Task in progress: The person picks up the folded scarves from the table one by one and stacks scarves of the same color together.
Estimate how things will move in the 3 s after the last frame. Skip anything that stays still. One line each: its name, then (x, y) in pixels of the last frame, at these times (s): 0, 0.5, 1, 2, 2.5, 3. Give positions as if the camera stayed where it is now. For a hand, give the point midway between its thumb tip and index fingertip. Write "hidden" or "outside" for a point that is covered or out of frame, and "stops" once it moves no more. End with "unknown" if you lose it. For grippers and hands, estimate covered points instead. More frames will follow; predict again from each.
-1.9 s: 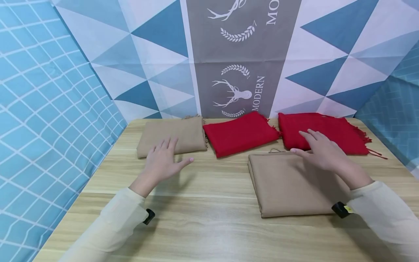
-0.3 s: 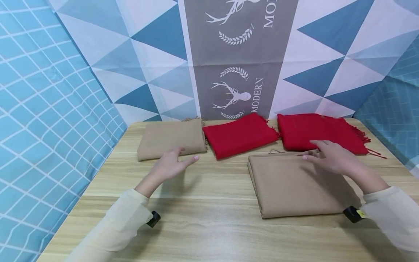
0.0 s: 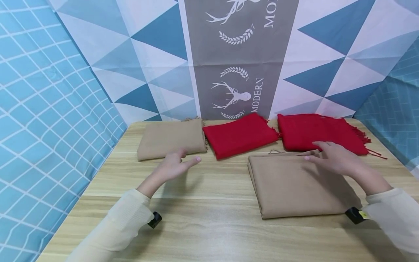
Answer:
left hand: (190, 156) (195, 159) (197, 160) (206, 163) (210, 166) (216, 169)
right hand: (308, 154) (312, 155) (318, 157) (323, 161) (323, 162) (327, 165)

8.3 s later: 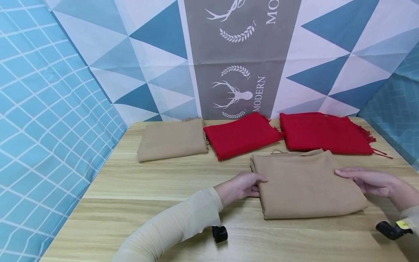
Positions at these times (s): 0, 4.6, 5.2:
folded beige scarf: (304, 185) (295, 179) (288, 178)
left hand: (266, 182) (254, 175) (246, 172)

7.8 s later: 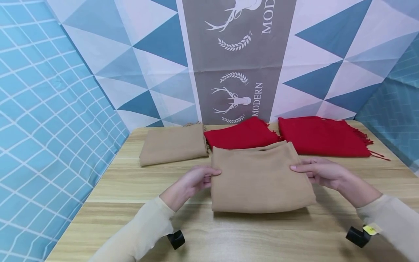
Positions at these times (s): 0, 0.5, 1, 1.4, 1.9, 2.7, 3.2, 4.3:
folded beige scarf: (259, 179) (252, 180) (248, 183) (244, 185) (240, 186) (235, 187) (232, 187) (221, 185)
left hand: (218, 173) (211, 175) (207, 178) (204, 180) (200, 181) (193, 183) (191, 184) (179, 182)
right hand: (289, 165) (281, 167) (276, 171) (272, 173) (268, 174) (263, 175) (260, 175) (249, 172)

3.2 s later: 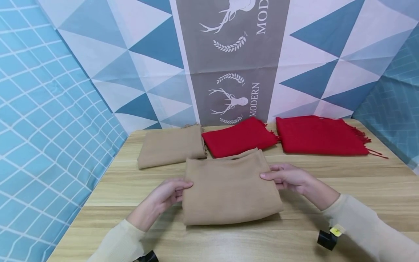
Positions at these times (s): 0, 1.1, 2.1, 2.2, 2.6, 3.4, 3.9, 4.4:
folded beige scarf: (229, 188) (218, 187) (208, 188) (207, 189) (204, 189) (198, 190) stops
left hand: (188, 185) (176, 183) (167, 182) (166, 182) (164, 182) (157, 184) stops
right hand: (257, 176) (247, 172) (237, 178) (236, 179) (234, 180) (228, 180) (225, 179) (224, 183)

